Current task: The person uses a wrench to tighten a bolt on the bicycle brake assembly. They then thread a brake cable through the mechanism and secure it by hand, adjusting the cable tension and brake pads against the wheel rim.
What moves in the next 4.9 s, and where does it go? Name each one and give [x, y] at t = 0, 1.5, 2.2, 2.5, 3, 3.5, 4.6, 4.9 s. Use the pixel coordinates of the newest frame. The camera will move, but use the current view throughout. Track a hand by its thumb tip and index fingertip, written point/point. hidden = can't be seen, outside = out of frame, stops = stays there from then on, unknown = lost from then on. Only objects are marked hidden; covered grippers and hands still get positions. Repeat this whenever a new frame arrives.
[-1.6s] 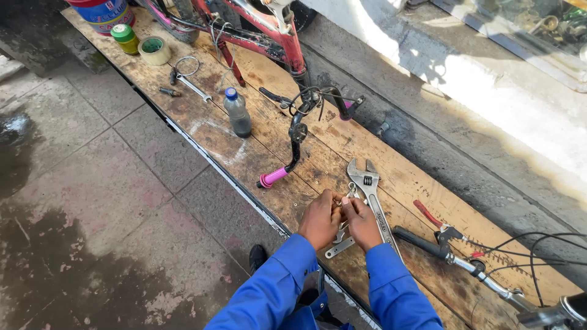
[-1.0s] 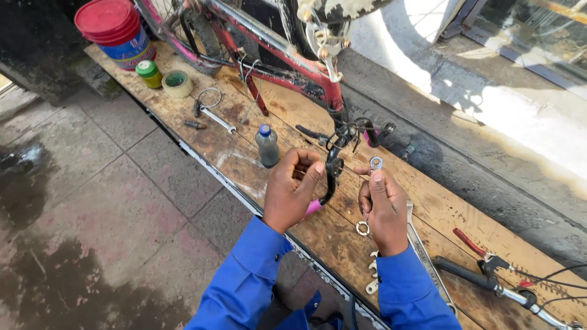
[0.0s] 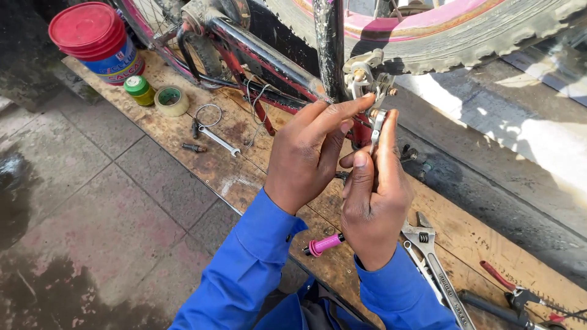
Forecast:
silver flex-head ratchet combination wrench: [374, 142] [367, 124] [359, 128] [345, 159] [367, 119] [368, 121] [330, 167] [372, 124]
left hand: [339, 120]/[366, 95] [360, 126]/[374, 96] [352, 126]/[371, 96] [352, 112]/[367, 95] [360, 113]/[377, 91] [364, 111]/[368, 107] [364, 108]/[374, 99] [362, 112]/[369, 100]
right hand: [366, 155]/[394, 114] [347, 146]/[349, 144] [336, 155]/[330, 172] [319, 177]/[336, 147] [336, 156]/[335, 176] [328, 162]/[322, 183] [298, 177]/[295, 215] [345, 164]/[339, 177]

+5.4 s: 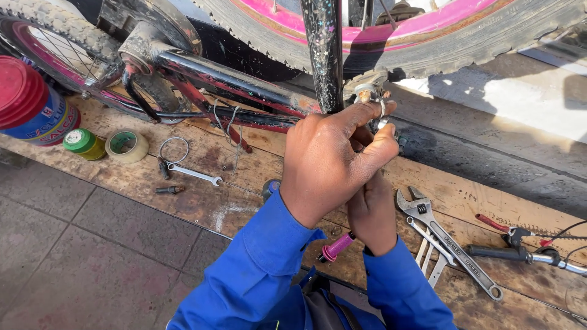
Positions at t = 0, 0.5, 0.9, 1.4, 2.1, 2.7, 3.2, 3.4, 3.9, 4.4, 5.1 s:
silver flex-head ratchet combination wrench: [380, 127] [381, 132] [368, 187] [358, 190] [410, 207] [432, 123] [446, 162] [453, 152] [444, 149] [402, 166] [406, 154]
left hand: [387, 133]/[390, 113] [387, 136]/[392, 113] [393, 127]/[390, 114] [369, 126]/[391, 112] [361, 124]/[374, 105] [367, 132]/[377, 117] [372, 118]/[369, 121] [369, 117]/[376, 120] [364, 122]/[373, 121] [365, 124]/[361, 140] [366, 130]/[352, 139]
right hand: [345, 186]/[343, 200] [344, 189]/[345, 220] [347, 211]/[344, 243] [340, 200]/[332, 223] [392, 183]/[375, 170] [397, 110]/[380, 108] [400, 129]/[394, 107] [418, 118]/[413, 168] [397, 119]/[392, 118] [398, 115]/[402, 111] [395, 116]/[397, 120]

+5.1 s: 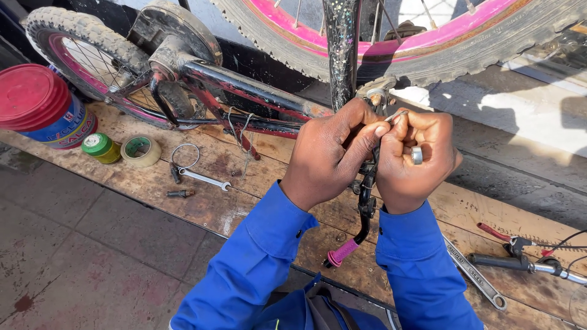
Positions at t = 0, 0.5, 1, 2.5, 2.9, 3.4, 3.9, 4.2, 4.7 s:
silver flex-head ratchet combination wrench: [413, 154] [422, 157] [438, 168] [436, 168] [489, 162] [503, 126] [481, 114] [485, 150] [481, 145]
small metal wire ring: [394, 116] [396, 117] [393, 129] [382, 130] [390, 127] [390, 126] [387, 128] [396, 128] [392, 128]
left hand: [379, 128]/[366, 137] [382, 125]/[371, 134] [389, 125]/[395, 122] [374, 134]/[377, 136] [383, 129]/[387, 126] [378, 130]/[389, 126] [372, 130]/[386, 127] [378, 131]/[394, 127] [385, 135]/[383, 98]
right hand: [402, 119]/[404, 123] [399, 122]/[406, 127] [406, 136]/[399, 133] [402, 136]/[404, 130] [544, 152]/[425, 145] [488, 121]/[457, 129] [495, 105]/[440, 128] [502, 137]/[446, 158] [457, 138]/[435, 131]

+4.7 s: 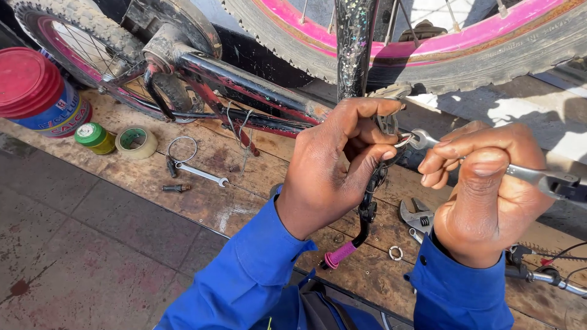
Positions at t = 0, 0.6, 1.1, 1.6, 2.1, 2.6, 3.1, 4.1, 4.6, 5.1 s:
silver flex-head ratchet combination wrench: [503, 168] [493, 145] [494, 134] [495, 129] [496, 128] [495, 126] [513, 137] [444, 150] [439, 141] [421, 159]
small metal wire ring: [402, 140] [398, 144] [400, 143] [400, 145] [399, 145] [399, 145] [392, 138] [397, 148] [392, 145] [393, 131]
left hand: [393, 147]/[394, 107] [376, 153]/[388, 133] [379, 150]/[386, 141] [382, 152]/[386, 144] [376, 153]/[385, 145] [375, 152]/[384, 144] [380, 142]/[382, 137] [366, 132]/[394, 142] [361, 133]/[388, 139] [375, 137]/[388, 136]
right hand: [477, 161]/[449, 146] [458, 131]/[431, 142] [458, 118]/[433, 137] [464, 114]/[438, 132] [464, 110]/[438, 132] [462, 112]/[439, 132] [492, 116]/[455, 147] [407, 145]/[406, 145] [396, 144]/[402, 156] [403, 135]/[408, 144]

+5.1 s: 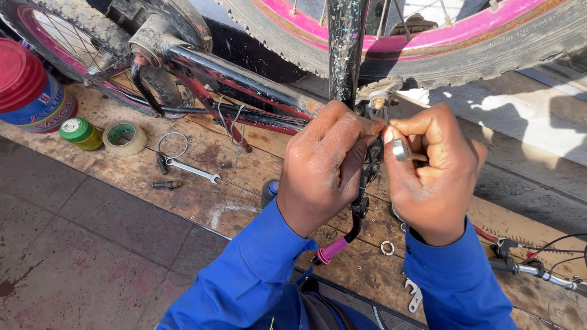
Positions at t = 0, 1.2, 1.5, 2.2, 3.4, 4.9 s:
silver flex-head ratchet combination wrench: [411, 155] [394, 184] [412, 178] [485, 199] [444, 150] [452, 159]
small metal wire ring: [383, 126] [378, 134] [374, 136] [378, 121] [388, 123] [392, 133]
left hand: [365, 132]/[378, 131] [367, 140]/[369, 148] [363, 149]/[370, 144] [364, 131]/[357, 124] [375, 128]/[370, 122] [383, 144]/[393, 144]
right hand: [394, 130]/[399, 139] [387, 134]/[396, 134] [387, 134]/[390, 133] [555, 173]/[425, 165] [398, 119]/[410, 123] [406, 136]/[418, 133]

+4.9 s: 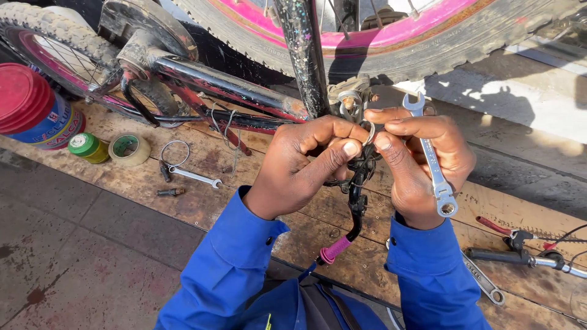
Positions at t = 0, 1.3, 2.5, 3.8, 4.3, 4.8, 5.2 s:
silver flex-head ratchet combination wrench: [429, 156] [416, 175] [412, 190] [400, 182] [387, 171] [395, 167] [391, 164]
small metal wire ring: [366, 133] [362, 140] [362, 139] [355, 142] [356, 139] [359, 130] [362, 132]
left hand: [354, 146]/[368, 143] [355, 152]/[360, 145] [342, 145]/[360, 150] [348, 147]/[345, 138] [351, 151]/[335, 161] [350, 145]/[345, 151] [358, 151]/[343, 169]
right hand: [382, 134]/[394, 130] [353, 155]/[374, 136] [372, 148]/[378, 179] [363, 148]/[371, 145] [375, 133]/[369, 118] [376, 132]/[372, 127] [369, 132]/[371, 128]

